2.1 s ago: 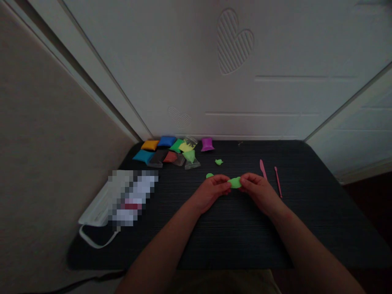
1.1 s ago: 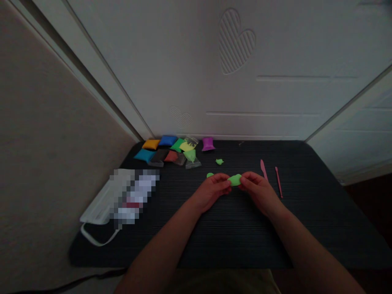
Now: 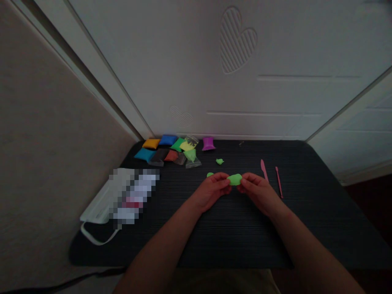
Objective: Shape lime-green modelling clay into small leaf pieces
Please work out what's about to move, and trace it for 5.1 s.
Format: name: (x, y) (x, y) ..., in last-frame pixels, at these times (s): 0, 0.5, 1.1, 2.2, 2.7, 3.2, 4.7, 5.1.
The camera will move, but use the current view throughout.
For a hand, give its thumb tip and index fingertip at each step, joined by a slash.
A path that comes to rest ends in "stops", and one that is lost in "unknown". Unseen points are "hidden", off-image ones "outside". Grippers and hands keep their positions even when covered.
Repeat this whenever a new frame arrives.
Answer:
left hand: (230, 182)/(230, 179) (229, 181)/(230, 178) (231, 183)/(232, 180) (226, 179)/(225, 167) (232, 182)/(232, 181) (235, 182)/(238, 189) (211, 176)/(213, 169) (213, 172)/(210, 167)
right hand: (242, 180)/(240, 181) (241, 181)/(238, 178) (239, 181)/(238, 183) (237, 185)/(237, 173) (237, 184)/(235, 179) (239, 180)/(239, 178) (233, 186)/(230, 175) (233, 186)/(230, 174)

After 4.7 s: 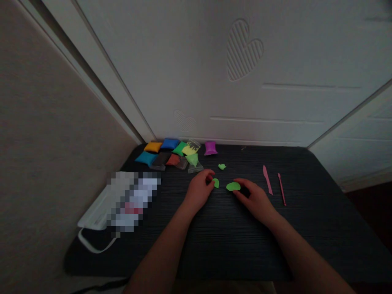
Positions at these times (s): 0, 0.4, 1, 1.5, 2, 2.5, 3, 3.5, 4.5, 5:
larger lime-green clay piece: (233, 186) (234, 187) (239, 188) (242, 197) (238, 188) (235, 187) (237, 186) (237, 186) (233, 185) (233, 184)
small lime-green clay leaf: (216, 183) (218, 178) (234, 185) (238, 186) (233, 186) (221, 182) (222, 184) stops
left hand: (214, 182)/(216, 175) (216, 178)/(213, 172) (233, 190)/(230, 179) (233, 198)/(237, 194) (225, 188)/(227, 184) (218, 183)/(216, 185) (219, 185)/(218, 186) (215, 183)/(219, 186) (218, 184)/(219, 185) (220, 182)/(219, 176)
right hand: (236, 192)/(233, 181) (236, 192)/(234, 181) (244, 190)/(242, 187) (247, 198)/(248, 194) (246, 188)/(248, 177) (241, 187)/(240, 186) (242, 183)/(239, 182) (245, 180)/(239, 177) (240, 190)/(235, 181) (239, 191)/(237, 184)

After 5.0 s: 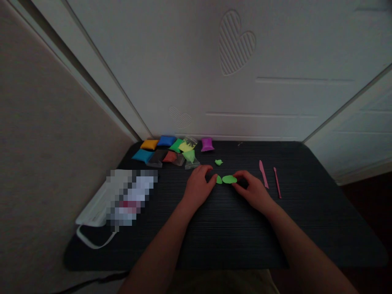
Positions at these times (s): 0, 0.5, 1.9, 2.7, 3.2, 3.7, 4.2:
larger lime-green clay piece: (229, 179) (228, 183) (231, 181) (232, 179) (230, 182) (242, 175) (245, 179)
bag of lime-green clay: (190, 158) (190, 158) (190, 158) (190, 158) (190, 158) (190, 157) (201, 158)
left hand: (216, 177)/(215, 171) (233, 190)/(234, 180) (232, 182)/(232, 182) (232, 184)/(236, 175) (230, 182)/(229, 175) (188, 170)/(194, 160) (198, 163)/(197, 161)
right hand: (235, 185)/(232, 178) (234, 188)/(230, 179) (236, 182)/(232, 177) (236, 183)/(235, 178) (231, 187)/(227, 179) (242, 175)/(240, 171) (247, 177)/(243, 176)

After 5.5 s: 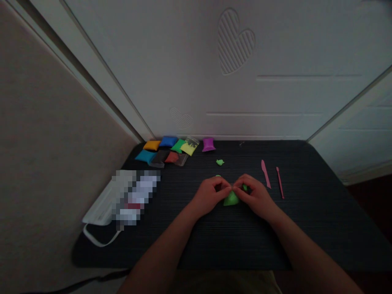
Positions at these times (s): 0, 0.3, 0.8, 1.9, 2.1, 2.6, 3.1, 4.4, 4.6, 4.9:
larger lime-green clay piece: (245, 188) (246, 187) (247, 187) hidden hidden hidden hidden hidden hidden (243, 177)
bag of lime-green clay: (231, 197) (231, 193) (229, 194) (201, 164) (221, 171) (234, 181) (234, 185) (233, 186) (211, 167) (195, 155)
left hand: (231, 189)/(231, 191) (229, 186)/(228, 188) (230, 187)/(229, 188) (196, 161)/(196, 162) (212, 170)/(213, 168) (225, 181)/(226, 186) (225, 180)/(224, 185) (230, 190)/(230, 185) (210, 168)/(211, 170) (196, 162)/(188, 156)
right hand: (236, 188)/(235, 191) (236, 187)/(235, 190) (237, 187)/(238, 191) (245, 175)/(239, 176) (240, 179)/(235, 175) (238, 185)/(235, 183) (235, 188)/(233, 186) (234, 191)/(233, 188) (242, 181)/(236, 173) (240, 180)/(237, 172)

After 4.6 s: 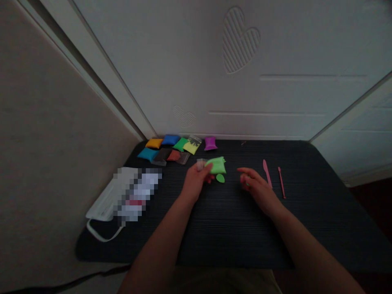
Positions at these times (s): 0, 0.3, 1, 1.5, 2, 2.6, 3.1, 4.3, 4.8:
larger lime-green clay piece: hidden (244, 176) (239, 180) (236, 179) (232, 179) (236, 180) (239, 180) (233, 179) (234, 182)
bag of lime-green clay: (213, 166) (197, 154) stops
left hand: (212, 166)/(212, 168) (198, 160)/(190, 154) (235, 182)/(239, 180) (234, 181)/(239, 178) (230, 178)/(232, 177) (233, 180)/(239, 179) (235, 183)/(237, 175) (235, 183)/(235, 180) (238, 184)/(237, 181)
right hand: (244, 180)/(238, 172) (242, 179)/(239, 171) (238, 184)/(241, 180) (239, 181)/(239, 181) (233, 189)/(234, 179) (236, 186)/(239, 185) (237, 184)/(239, 181) stops

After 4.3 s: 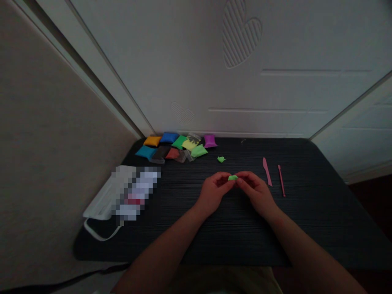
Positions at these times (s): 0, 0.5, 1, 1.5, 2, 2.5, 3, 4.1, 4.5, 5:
left hand: (236, 182)/(235, 179) (238, 183)/(237, 180) (232, 177)/(232, 177) (231, 179)/(231, 173) (230, 179)/(230, 173) (233, 179)/(235, 176) (233, 180)/(229, 171) (237, 183)/(239, 190) (236, 183)/(236, 191) (235, 184)/(239, 190)

